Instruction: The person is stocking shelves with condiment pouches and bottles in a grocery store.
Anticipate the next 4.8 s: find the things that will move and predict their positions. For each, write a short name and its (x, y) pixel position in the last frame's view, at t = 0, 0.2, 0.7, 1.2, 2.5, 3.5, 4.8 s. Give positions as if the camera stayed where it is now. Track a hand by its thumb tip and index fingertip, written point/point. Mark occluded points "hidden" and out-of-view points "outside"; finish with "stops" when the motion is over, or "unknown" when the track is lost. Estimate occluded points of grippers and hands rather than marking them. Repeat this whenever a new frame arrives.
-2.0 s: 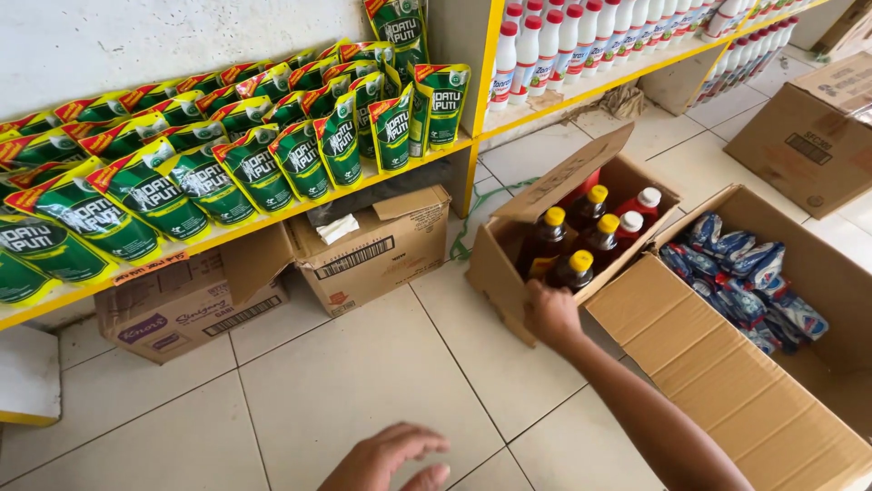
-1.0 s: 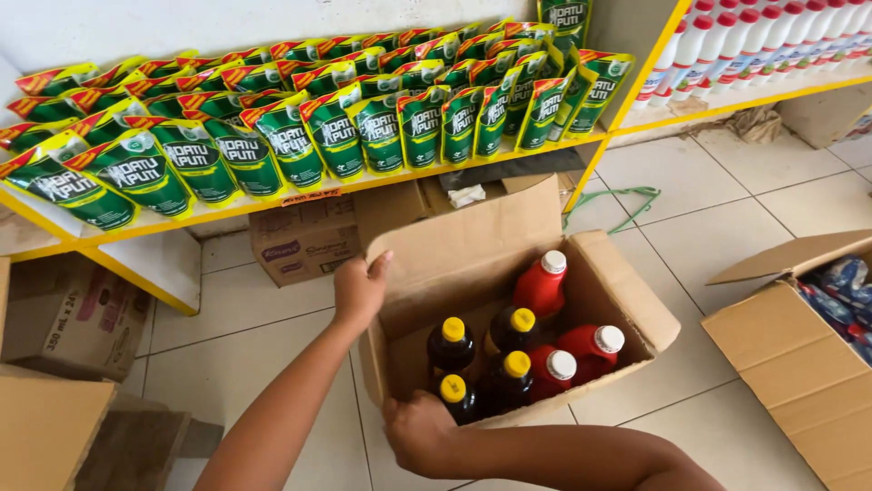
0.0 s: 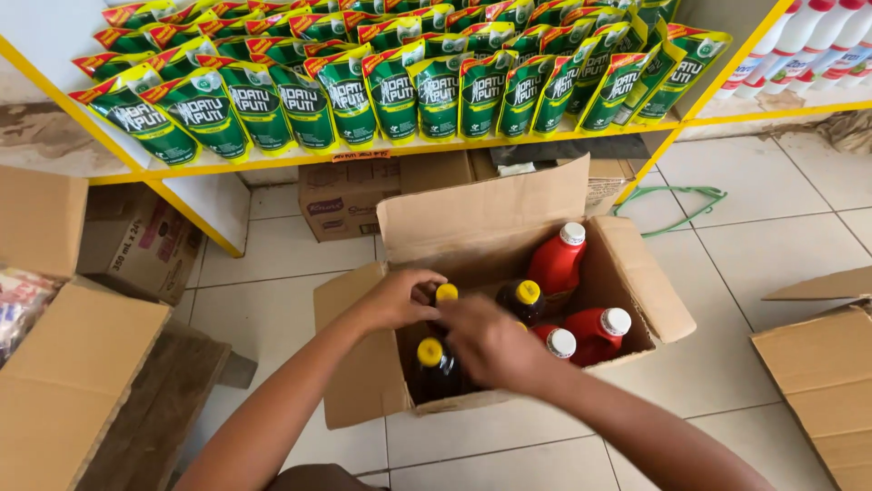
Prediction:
brown sauce bottle with yellow cap: (447, 311) (453, 314) (455, 318) (459, 305) (485, 283) outside hidden
brown sauce bottle with yellow cap: (436, 371) (436, 371) (426, 388) (421, 360) (352, 289) hidden hidden
left hand: (437, 317)/(442, 282) (454, 308)/(447, 278) (435, 388)/(434, 341) (435, 328)/(420, 306) (426, 285)/(424, 257) unknown
right hand: (456, 340)/(440, 311) (473, 301)/(460, 270) (454, 316)/(450, 284) (451, 295)/(449, 269) (493, 268)/(494, 233) unknown

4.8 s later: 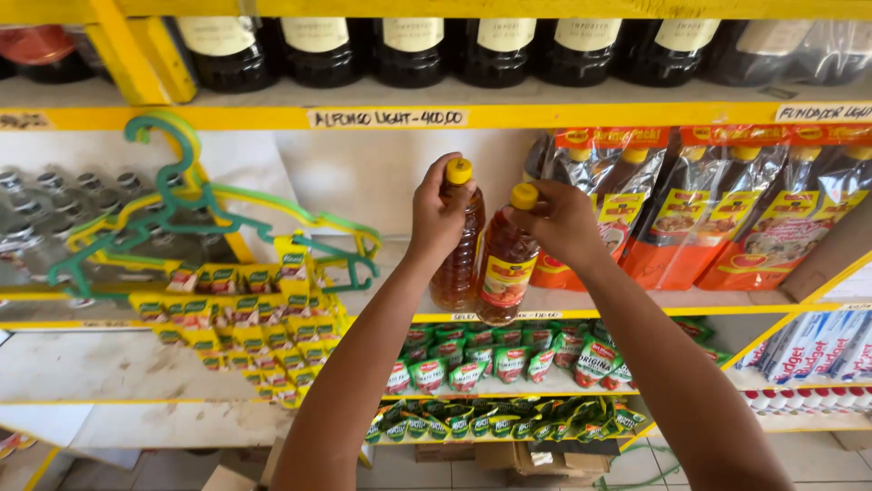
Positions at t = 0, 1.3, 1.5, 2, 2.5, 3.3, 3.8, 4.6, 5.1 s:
brown sauce bottle with yellow cap: (508, 259) (523, 192) (522, 179) (524, 162) (520, 156) (523, 156) (515, 166) stops
brown sauce bottle with yellow cap: (458, 243) (469, 181) (467, 177) (470, 160) stops
left hand: (474, 182)/(461, 157) (483, 224)/(452, 191) (476, 212)/(454, 180) (485, 203)/(463, 181) (489, 208)/(454, 168) (485, 212)/(445, 171) (529, 313)/(507, 269) (545, 474)/(542, 459) outside
right hand: (510, 215)/(520, 194) (501, 250)/(545, 218) (505, 233)/(544, 205) (503, 221)/(543, 197) (499, 213)/(538, 193) (501, 219)/(544, 198) (533, 326)/(568, 295) (567, 475)/(590, 451) outside

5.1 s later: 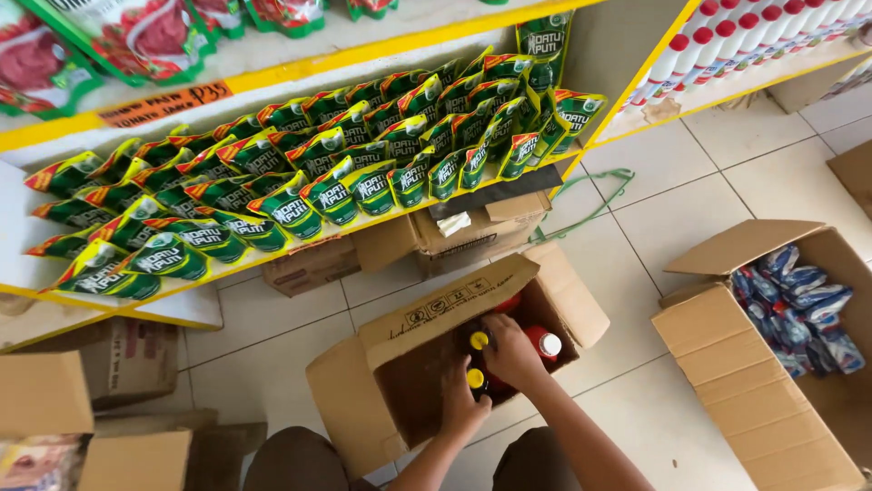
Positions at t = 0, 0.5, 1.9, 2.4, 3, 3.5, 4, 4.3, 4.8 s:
brown sauce bottle with yellow cap: (478, 348) (478, 348) (479, 388) hidden hidden hidden hidden hidden hidden
brown sauce bottle with yellow cap: (473, 385) (470, 393) (382, 489) hidden hidden hidden hidden hidden hidden
left hand: (487, 397)/(467, 354) (485, 381)/(471, 361) (424, 411)/(403, 372) unknown
right hand: (489, 341)/(486, 316) (479, 357)/(477, 329) (500, 384)/(505, 340) unknown

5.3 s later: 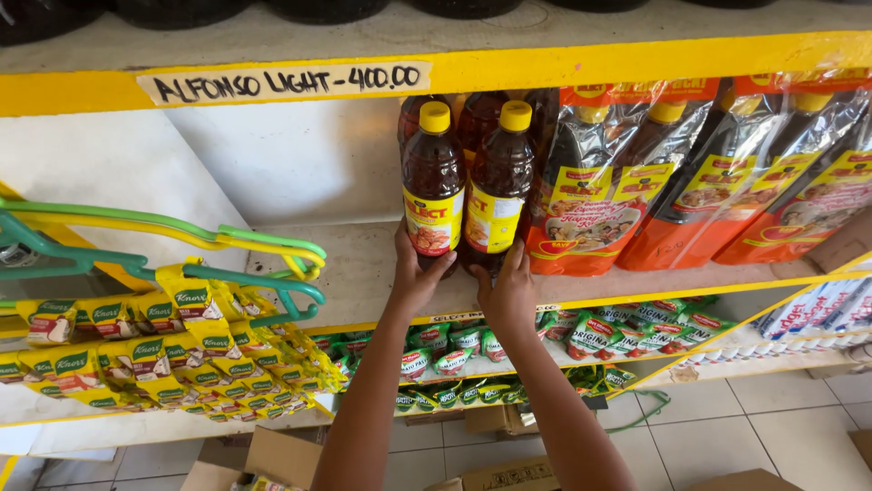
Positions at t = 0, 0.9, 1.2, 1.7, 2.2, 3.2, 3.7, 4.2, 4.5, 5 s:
brown sauce bottle with yellow cap: (497, 191) (478, 201) stops
red ketchup jug with white cap: outside outside outside (539, 487) outside (528, 488) (520, 486) (480, 425) (424, 312) (376, 254)
left hand: (454, 252)/(413, 211) (546, 400)/(534, 366) (564, 444)/(558, 419) outside/(545, 470) outside outside/(525, 464) outside/(508, 458) outside/(438, 415) (461, 391)/(385, 326) (411, 297)/(362, 263)
right hand: (475, 265)/(520, 238) (572, 401)/(589, 373) (603, 448)/(617, 423) (579, 478)/(586, 463) outside outside/(536, 482) (533, 489)/(522, 477) (510, 424)/(499, 425) (453, 290)/(439, 290) (394, 243)/(395, 229)

